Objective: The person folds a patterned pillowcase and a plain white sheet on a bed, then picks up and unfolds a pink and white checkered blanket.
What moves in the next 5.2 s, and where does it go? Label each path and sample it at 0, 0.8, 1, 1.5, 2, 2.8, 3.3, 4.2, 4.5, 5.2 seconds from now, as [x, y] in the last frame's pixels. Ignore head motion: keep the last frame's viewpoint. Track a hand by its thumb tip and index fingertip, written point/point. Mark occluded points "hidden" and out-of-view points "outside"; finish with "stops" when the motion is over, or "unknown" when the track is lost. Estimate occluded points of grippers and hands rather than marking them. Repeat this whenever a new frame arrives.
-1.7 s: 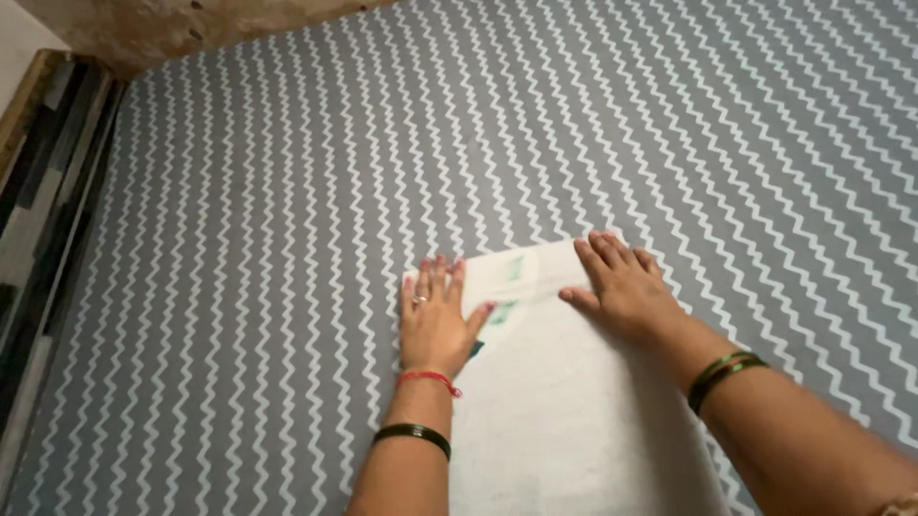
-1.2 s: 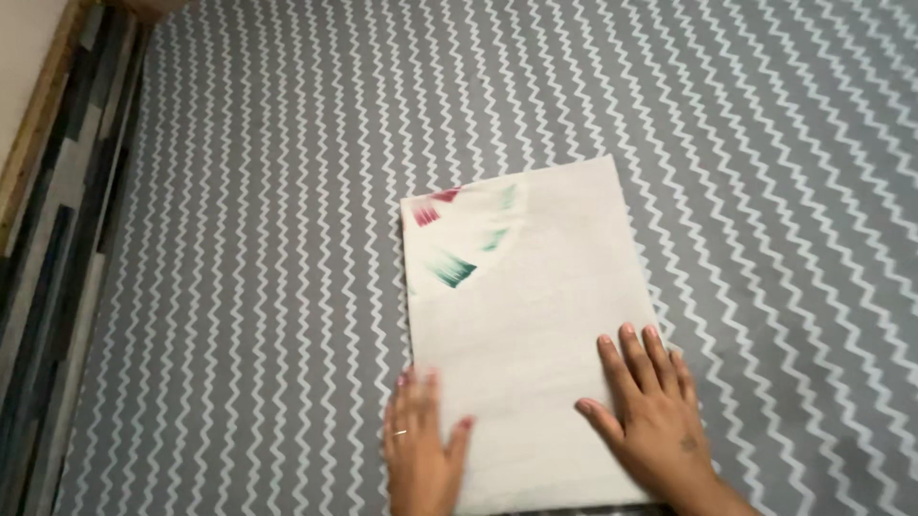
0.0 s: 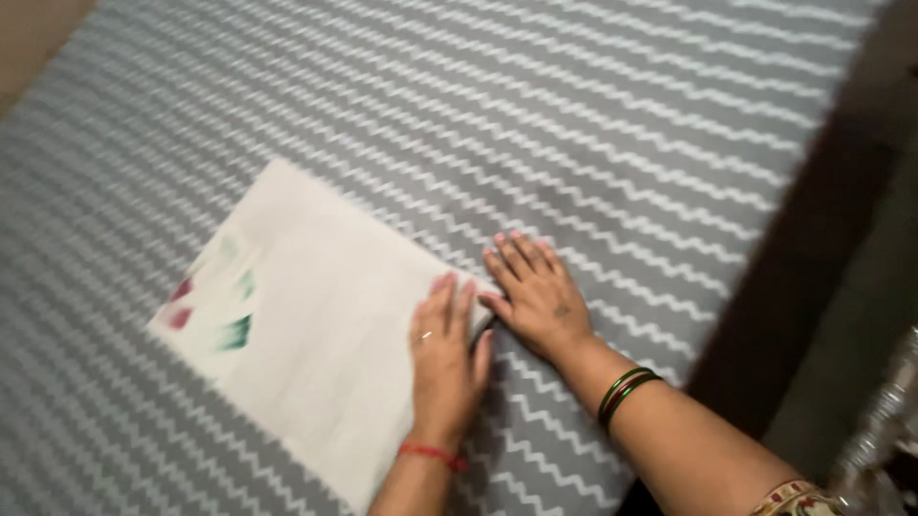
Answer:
white and teal patterned cloth: hidden hidden hidden outside outside outside outside outside [529, 108] [450, 164]
left hand: [485, 332]/[467, 282] outside outside outside outside outside outside outside [420, 170]/[411, 164] [427, 229]/[415, 226]
right hand: [488, 297]/[488, 249] outside outside outside outside outside outside outside [806, 62]/[797, 57] [666, 149]/[664, 153]

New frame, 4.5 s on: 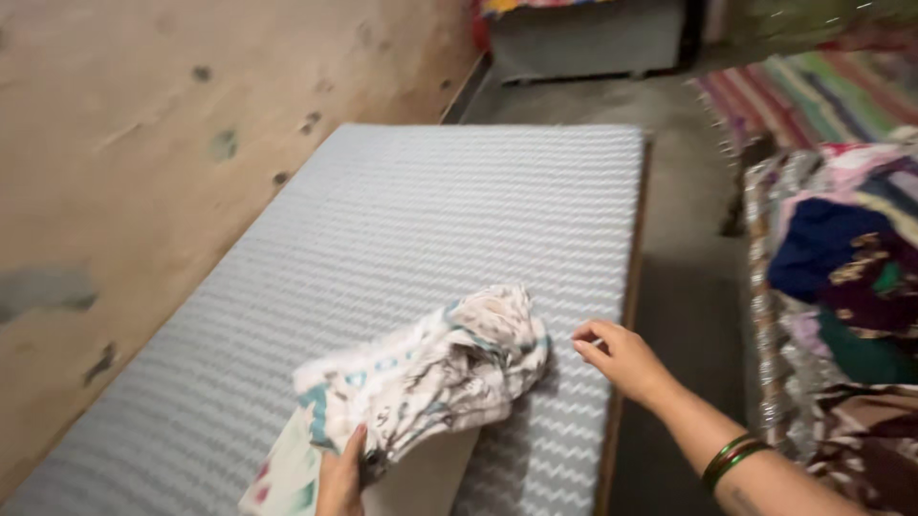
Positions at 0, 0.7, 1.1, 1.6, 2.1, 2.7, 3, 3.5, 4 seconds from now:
white and teal patterned cloth: [430, 373] [388, 410] [416, 401] [439, 396] [411, 418] [416, 420] [432, 403] [448, 392] [446, 397]
left hand: [356, 423]/[354, 416] [372, 467]/[365, 463] [380, 481]/[374, 481] outside [317, 511]/[316, 514] [369, 394]/[328, 381] [371, 384]/[360, 362] [382, 386]/[379, 375] [384, 364]/[376, 348]
right hand: [575, 344]/[576, 338] [536, 389]/[540, 390] [519, 371]/[523, 374] [438, 410]/[441, 408] [425, 423]/[428, 417] [410, 375]/[385, 362] [416, 347]/[396, 356] [405, 322]/[409, 336] [389, 339]/[398, 358]

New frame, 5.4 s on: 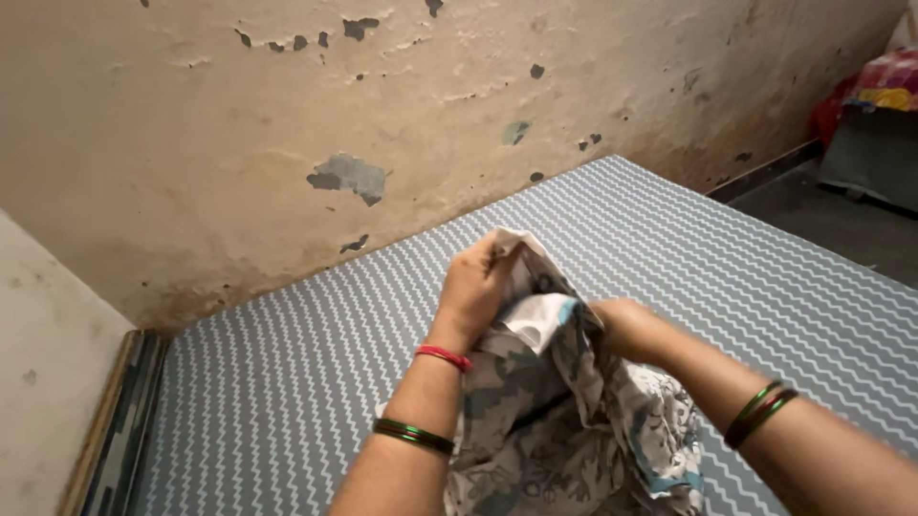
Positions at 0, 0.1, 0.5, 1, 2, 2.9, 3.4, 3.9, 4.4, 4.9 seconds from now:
white and teal patterned cloth: [567, 401] [556, 393] [520, 377] [525, 379] [525, 389] [553, 409] [568, 417] [582, 411] [572, 375] [608, 345]
left hand: [517, 250]/[516, 244] [502, 233]/[503, 227] [416, 224]/[420, 223] [406, 238]/[403, 246] [420, 354]/[428, 346] [542, 342]/[539, 347] [541, 346]/[546, 349] [548, 323]/[545, 322] [449, 334]/[452, 328] [415, 334]/[419, 328]
right hand: [596, 348]/[584, 330] [611, 354]/[601, 337] [701, 353]/[690, 337] [700, 336]/[696, 333] [544, 491]/[548, 494] [572, 367]/[558, 342] [587, 362]/[581, 351] [556, 323]/[562, 321] [678, 355]/[675, 353] [653, 413]/[670, 395]

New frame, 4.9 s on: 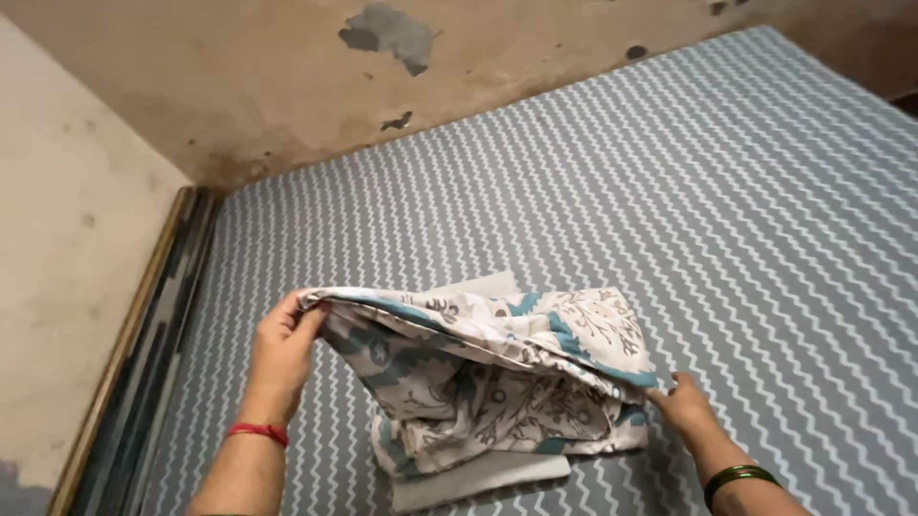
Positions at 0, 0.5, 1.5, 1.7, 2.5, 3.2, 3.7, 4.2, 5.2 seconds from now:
white and teal patterned cloth: [502, 373] [496, 365] [525, 368] [509, 365] [454, 283] [406, 205] [431, 237] [326, 94] [302, 147]
left hand: [323, 306]/[333, 299] [289, 285]/[296, 278] [273, 300]/[279, 290] [269, 317]/[268, 304] [112, 283]/[117, 264] outside [120, 220]/[168, 226] outside outside
right hand: [647, 390]/[677, 372] [635, 388]/[639, 365] [723, 245]/[727, 207] [716, 228]/[711, 197] [661, 50]/[669, 32] outside outside outside outside

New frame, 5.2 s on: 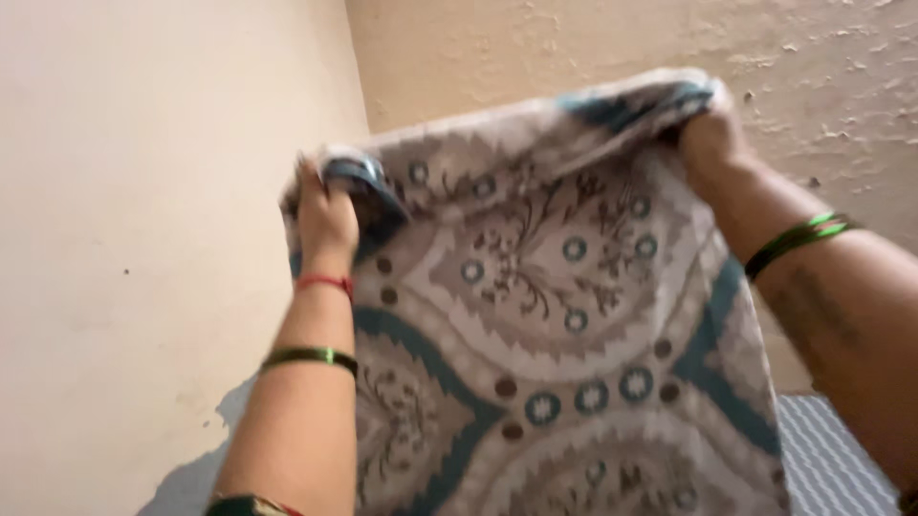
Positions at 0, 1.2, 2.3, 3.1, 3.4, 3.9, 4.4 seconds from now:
white and teal patterned cloth: [538, 308] [519, 286] outside outside outside outside outside
left hand: [336, 167]/[306, 153] [419, 209]/[405, 197] outside outside outside outside outside
right hand: [690, 81]/[656, 88] [671, 155]/[656, 160] [834, 401]/[823, 391] outside outside outside outside

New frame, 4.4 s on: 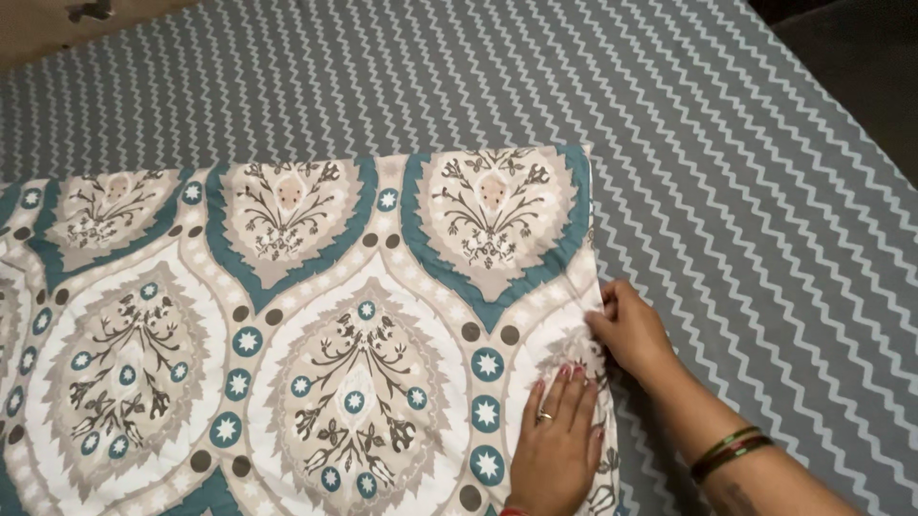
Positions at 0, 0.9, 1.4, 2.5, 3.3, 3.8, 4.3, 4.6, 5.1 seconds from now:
white and teal patterned cloth: [294, 337] [336, 324] [313, 333] [313, 333] [147, 393] [188, 430] [205, 388] [127, 420] [160, 378]
left hand: [599, 433]/[590, 384] [566, 302]/[536, 250] [567, 302]/[539, 246] [460, 496]/[453, 430] outside outside outside outside outside
right hand: [588, 311]/[602, 303] [603, 231]/[608, 231] [562, 220]/[571, 186] [578, 425]/[607, 395] outside outside/[289, 493] outside/[126, 501] outside outside

